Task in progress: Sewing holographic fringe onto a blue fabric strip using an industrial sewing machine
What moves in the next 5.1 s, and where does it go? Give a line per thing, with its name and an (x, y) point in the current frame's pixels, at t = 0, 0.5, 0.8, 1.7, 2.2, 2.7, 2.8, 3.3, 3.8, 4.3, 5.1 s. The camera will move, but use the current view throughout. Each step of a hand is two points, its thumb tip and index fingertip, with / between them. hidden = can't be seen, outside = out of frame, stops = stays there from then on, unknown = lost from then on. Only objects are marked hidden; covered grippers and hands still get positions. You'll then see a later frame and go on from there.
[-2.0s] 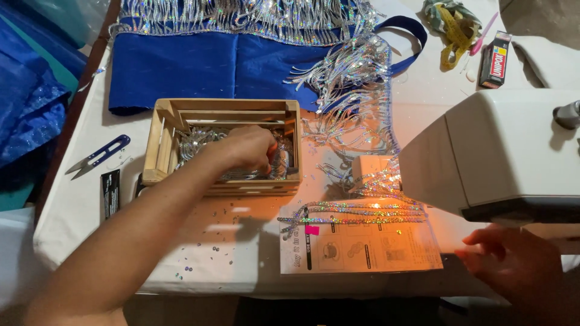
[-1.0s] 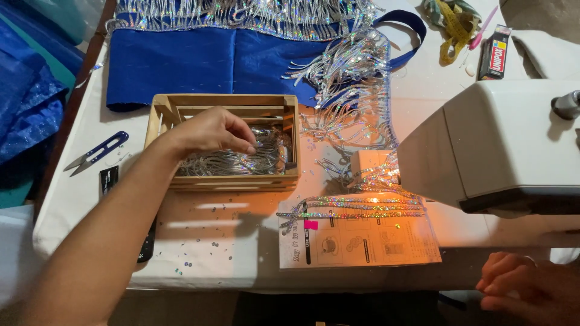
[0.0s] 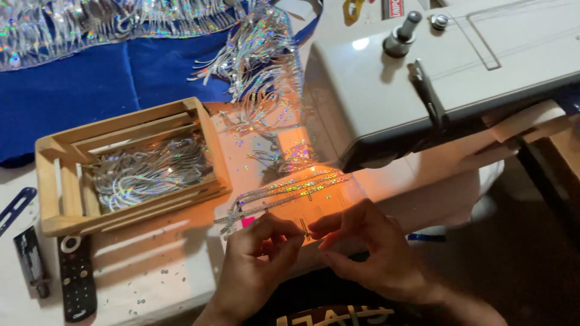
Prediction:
holographic silver sequin strand: (288, 238) (301, 242) (303, 236) (270, 219) (269, 222) (268, 221) (270, 219) (271, 219) (283, 202) stops
left hand: (299, 239)/(299, 237) (323, 242)/(321, 239) (326, 238)/(325, 240) (333, 199)/(338, 187) (328, 203)/(338, 199) (324, 205)/(331, 206) (323, 206)/(333, 207) (332, 202)/(338, 200) (261, 213)/(257, 195) (169, 242)/(161, 232) (170, 186)/(176, 180)
right hand: (320, 258)/(344, 235) (333, 235)/(362, 227) (354, 247)/(363, 242) (363, 188)/(387, 192) (361, 185)/(389, 184) (357, 183)/(381, 183) (356, 181)/(377, 181) (355, 186)/(370, 195) (355, 182)/(365, 185) (378, 174)/(386, 173) (428, 160)/(432, 178)

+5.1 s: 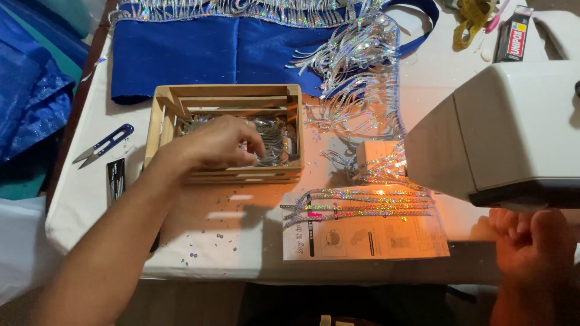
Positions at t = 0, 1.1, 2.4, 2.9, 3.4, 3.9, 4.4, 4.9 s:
holographic silver sequin strand: hidden (256, 148) (382, 262) (347, 260) (339, 246) (339, 242) (336, 239) (339, 234)
left hand: (255, 161)/(260, 157) (254, 145)/(251, 142) (399, 265)/(396, 266) (425, 267)/(419, 267) (425, 235)/(421, 233) (425, 229)/(420, 227) (410, 235)/(425, 220) (409, 230)/(414, 233)
right hand: (531, 216)/(531, 236) (522, 251)/(523, 244) (434, 271)/(479, 277) (452, 266)/(456, 271) (459, 231)/(459, 233) (456, 229)/(461, 239) (453, 222)/(487, 239) (447, 222)/(477, 232)

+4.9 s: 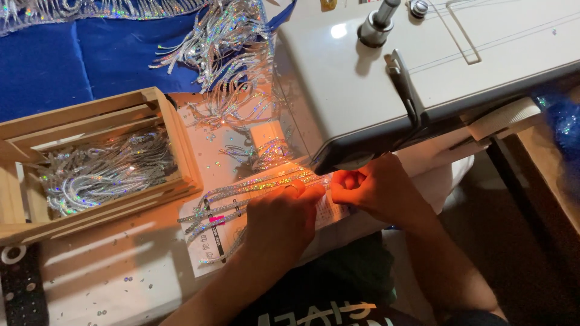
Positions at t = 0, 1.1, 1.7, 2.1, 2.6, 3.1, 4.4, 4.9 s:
holographic silver sequin strand: (242, 234) (244, 230) (245, 230) (241, 232) (273, 207) (265, 216) stops
left hand: (308, 205)/(313, 206) (309, 203)/(314, 202) (310, 206)/(315, 195) (310, 205)/(310, 190) (290, 207)/(273, 184) (195, 223)/(184, 203) (105, 181)/(104, 183) (106, 169)/(109, 168)
right hand: (340, 185)/(364, 187) (330, 192)/(345, 190) (332, 188)/(344, 183) (334, 191)/(342, 184) (338, 184)/(348, 189) (341, 180)/(349, 182) (431, 190)/(431, 203) (444, 208)/(441, 222)

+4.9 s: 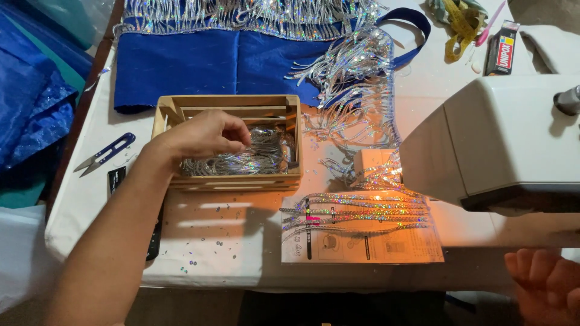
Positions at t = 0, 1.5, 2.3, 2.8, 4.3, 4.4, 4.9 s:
holographic silver sequin strand: (247, 149) (326, 271) (359, 277) (363, 274) (387, 228) stops
left hand: (244, 150)/(246, 150) (340, 264)/(343, 264) (407, 281)/(404, 289) (413, 278)/(407, 281) (396, 241)/(411, 237) (396, 241)/(411, 238) (391, 244)/(405, 243)
right hand: (567, 288)/(554, 303) (368, 283)/(386, 279) (435, 309)/(470, 293) (442, 293)/(454, 284) (443, 229)/(476, 247) stops

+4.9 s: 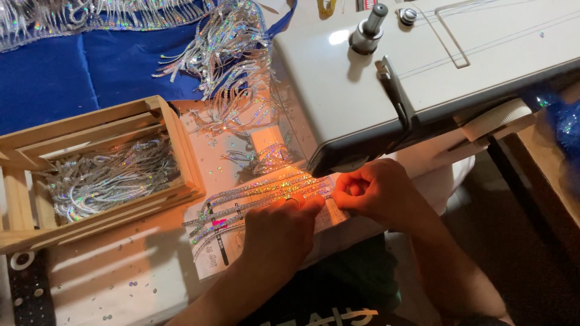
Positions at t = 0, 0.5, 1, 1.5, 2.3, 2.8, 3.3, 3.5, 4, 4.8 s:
holographic silver sequin strand: (305, 198) (307, 195) (308, 195) (311, 195) (266, 225) stops
left hand: (302, 219)/(314, 213) (301, 221)/(310, 220) (300, 221)/(311, 219) (304, 218)/(316, 213) (170, 233)/(151, 211) (73, 185)/(75, 186) (149, 162)/(141, 164) (156, 162)/(141, 163) (165, 161)/(145, 159) (138, 152)/(140, 148)
right hand: (343, 190)/(370, 193) (340, 199)/(355, 203) (336, 198)/(351, 203) (332, 198)/(346, 202) (332, 196)/(349, 201) (361, 179)/(369, 179) (412, 167)/(405, 164) (415, 163)/(407, 163) (413, 167)/(405, 162) (409, 169)/(400, 165)

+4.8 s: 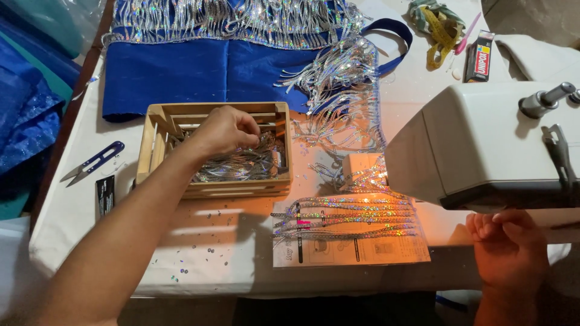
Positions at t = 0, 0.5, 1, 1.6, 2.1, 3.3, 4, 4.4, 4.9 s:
holographic silver sequin strand: (256, 148) (205, 132) (217, 175) (364, 293) (369, 289) (407, 244) (398, 237) stops
left hand: (257, 142)/(259, 140) (208, 111)/(210, 101) (217, 158)/(219, 143) (383, 298)/(389, 297) (387, 294)/(392, 293) (404, 254)/(411, 249) (387, 252)/(397, 256) (384, 255)/(391, 260) (384, 253)/(395, 256)
right hand: (507, 230)/(498, 223) (507, 233)/(496, 227) (504, 262)/(491, 251) (410, 302)/(448, 302) (413, 300)/(439, 294) (441, 251)/(438, 250) (433, 245)/(440, 251) (432, 246)/(440, 251) (430, 239)/(445, 247)

